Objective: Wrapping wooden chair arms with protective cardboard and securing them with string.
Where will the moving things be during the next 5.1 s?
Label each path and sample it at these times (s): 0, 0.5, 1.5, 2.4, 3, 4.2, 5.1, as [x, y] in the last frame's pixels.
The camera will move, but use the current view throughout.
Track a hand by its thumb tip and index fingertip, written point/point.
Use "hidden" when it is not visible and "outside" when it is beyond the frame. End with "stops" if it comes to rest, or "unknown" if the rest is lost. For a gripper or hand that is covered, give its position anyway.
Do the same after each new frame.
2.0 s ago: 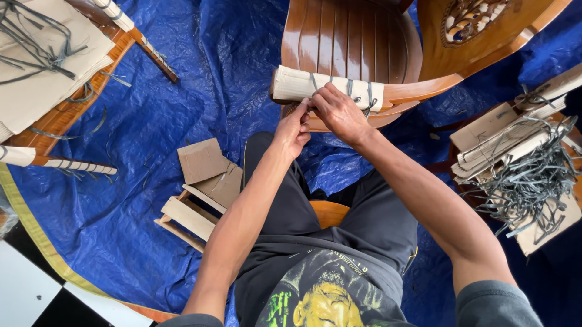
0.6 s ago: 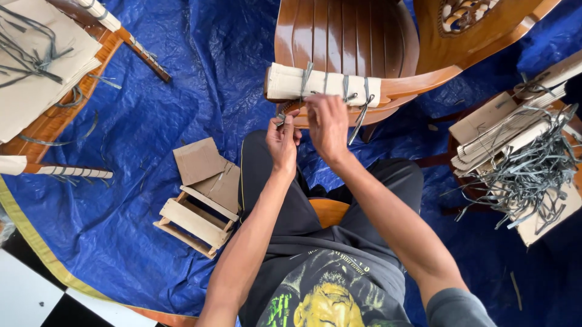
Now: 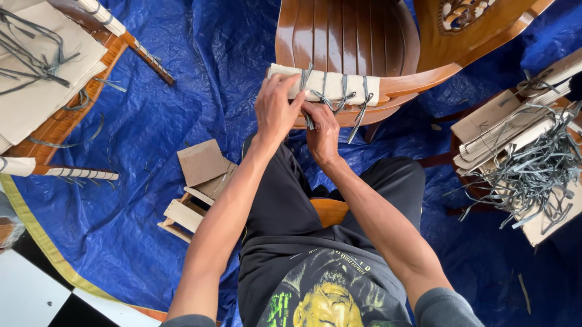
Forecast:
left hand: [301, 92]/[297, 77] [305, 81]/[300, 76] [292, 83]/[290, 84] [298, 102]/[297, 100] [294, 95]/[300, 86] [292, 97]/[296, 91] [297, 88]/[299, 82]
right hand: [310, 119]/[301, 103] [307, 116]/[301, 102] [308, 123]/[302, 110] [305, 93]/[307, 93] [303, 92]/[303, 96] [301, 99]/[305, 96] [305, 97]/[307, 92]

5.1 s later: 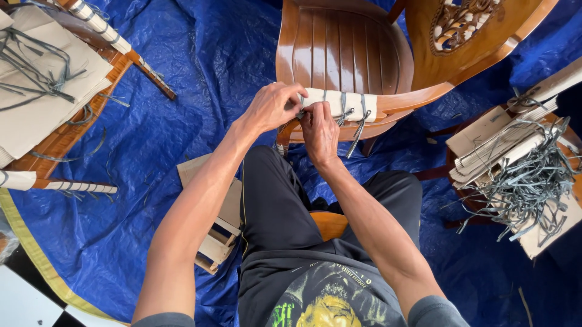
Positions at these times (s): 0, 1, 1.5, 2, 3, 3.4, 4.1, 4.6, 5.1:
gray plastic string: hidden hidden hidden [503, 198] [486, 187] [473, 179] [338, 182] [278, 196] [277, 134]
left hand: [299, 106]/[301, 101] [301, 102]/[302, 100] [310, 177]/[311, 172] [312, 181]/[313, 176] [316, 181]/[316, 177] [358, 179]/[377, 192] [321, 198]/[332, 201] [255, 145]/[255, 139] [270, 82]/[287, 97]
right hand: [307, 114]/[309, 111] [308, 145]/[308, 137] [374, 182]/[371, 180] [505, 204]/[507, 202] outside [478, 203]/[469, 178] [348, 164]/[336, 159] [302, 141]/[298, 144] [287, 125]/[288, 121]

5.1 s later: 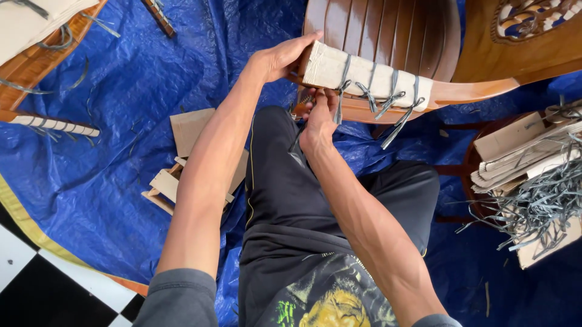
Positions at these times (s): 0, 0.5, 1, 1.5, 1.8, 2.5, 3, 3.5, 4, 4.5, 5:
gray plastic string: [307, 98] [327, 90] [318, 91] [309, 59] [313, 45] [308, 52] [321, 34] [319, 52] [316, 73] [318, 64] [320, 59]
left hand: [319, 32]/[328, 57] [335, 39]/[338, 51] [343, 3]/[343, 13] [319, 58]/[318, 50] [321, 60]/[319, 55] [306, 63]/[302, 59] [317, 40]/[310, 38] [315, 75]/[313, 60] [312, 73]/[309, 71] [311, 69]/[314, 83] [301, 77]/[305, 77]
right hand: [321, 91]/[322, 86] [324, 91]/[322, 87] [317, 102]/[311, 99] [324, 66]/[321, 63] [321, 40]/[318, 38] [324, 52]/[324, 47] [322, 63]/[320, 57] [317, 59]/[322, 57] [324, 77]/[326, 68] [323, 79]/[321, 70] [330, 44]/[336, 43]

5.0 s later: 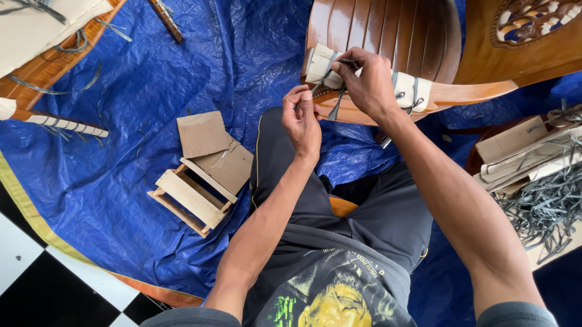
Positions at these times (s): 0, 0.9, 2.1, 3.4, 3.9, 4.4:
gray plastic string: [326, 76] [338, 63] [322, 79] [324, 83] [327, 82] [322, 81]
left hand: [308, 93]/[311, 93] [315, 94]/[316, 99] [320, 93]/[319, 94] [314, 82]/[318, 77] [324, 89]/[321, 84] [324, 85]/[317, 83]
right hand: [336, 63]/[341, 62] [338, 68]/[347, 59] [332, 81]/[331, 78] [328, 89]/[330, 86] [332, 88]/[333, 83] [330, 84]/[333, 78]

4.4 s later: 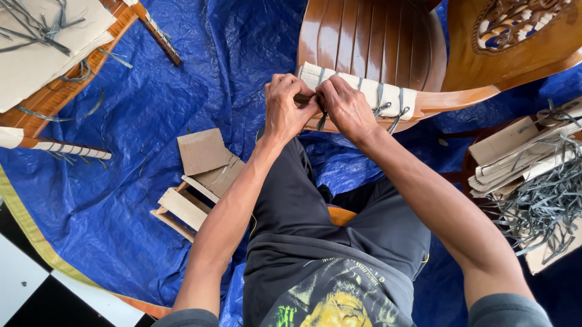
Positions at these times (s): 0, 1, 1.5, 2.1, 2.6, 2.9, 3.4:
gray plastic string: [314, 95] [315, 96] [321, 100] [327, 102] stops
left hand: [315, 99]/[308, 98] [310, 98]/[307, 94] [308, 94]/[306, 91] [329, 176]/[329, 170] [322, 183]/[323, 178] [324, 184]/[325, 179] [318, 185]/[317, 181]
right hand: [322, 98]/[324, 92] [323, 102]/[326, 97] [336, 124]/[337, 120] [343, 189]/[344, 187] [376, 185]/[374, 182] [470, 215]/[480, 213] [489, 209]/[506, 202]

